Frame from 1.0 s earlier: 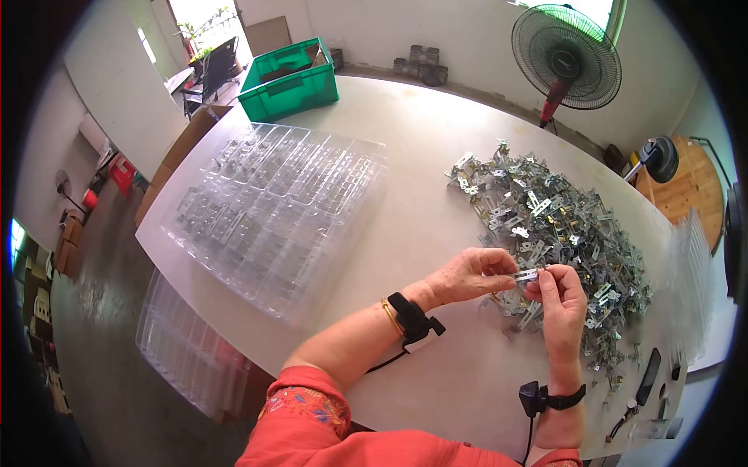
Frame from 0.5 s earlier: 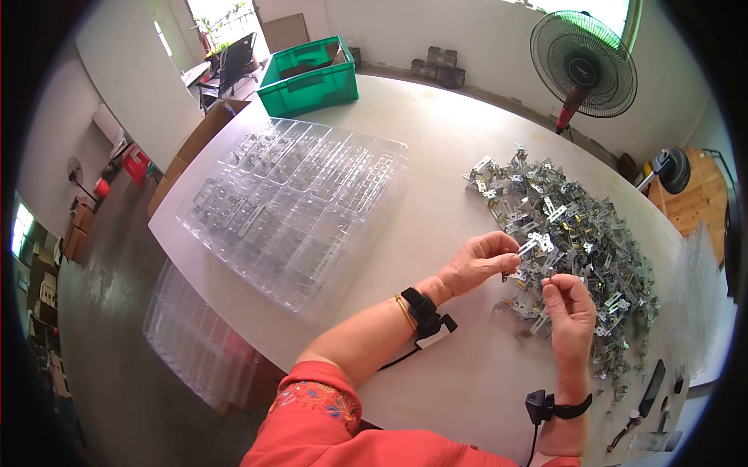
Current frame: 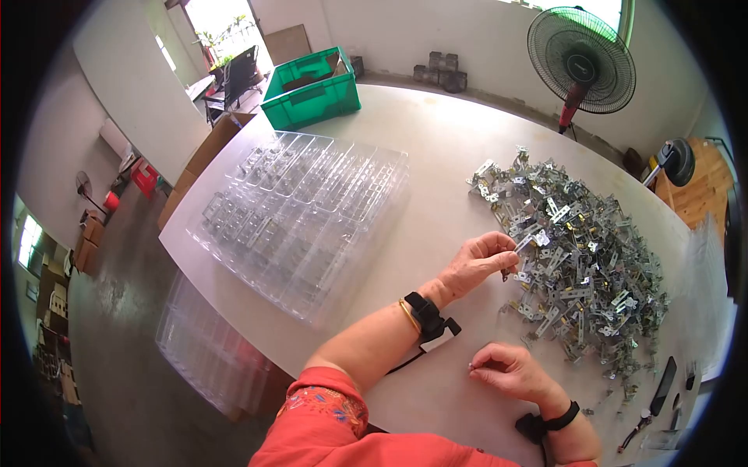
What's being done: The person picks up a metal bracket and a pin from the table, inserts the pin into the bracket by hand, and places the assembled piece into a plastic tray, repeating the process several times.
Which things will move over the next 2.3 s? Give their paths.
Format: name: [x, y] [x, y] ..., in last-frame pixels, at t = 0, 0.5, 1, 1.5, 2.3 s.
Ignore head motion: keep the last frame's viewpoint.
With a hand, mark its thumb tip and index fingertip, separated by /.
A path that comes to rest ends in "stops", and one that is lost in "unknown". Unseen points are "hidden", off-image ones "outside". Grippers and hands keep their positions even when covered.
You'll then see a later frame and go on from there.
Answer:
slotted silver metal bracket: [522, 244] [518, 241] [511, 166] [317, 133] [294, 172]
left hand: [513, 256]/[516, 251] [512, 251]/[514, 247] [509, 178]/[507, 177] [319, 139]/[314, 144] [297, 164]/[288, 165]

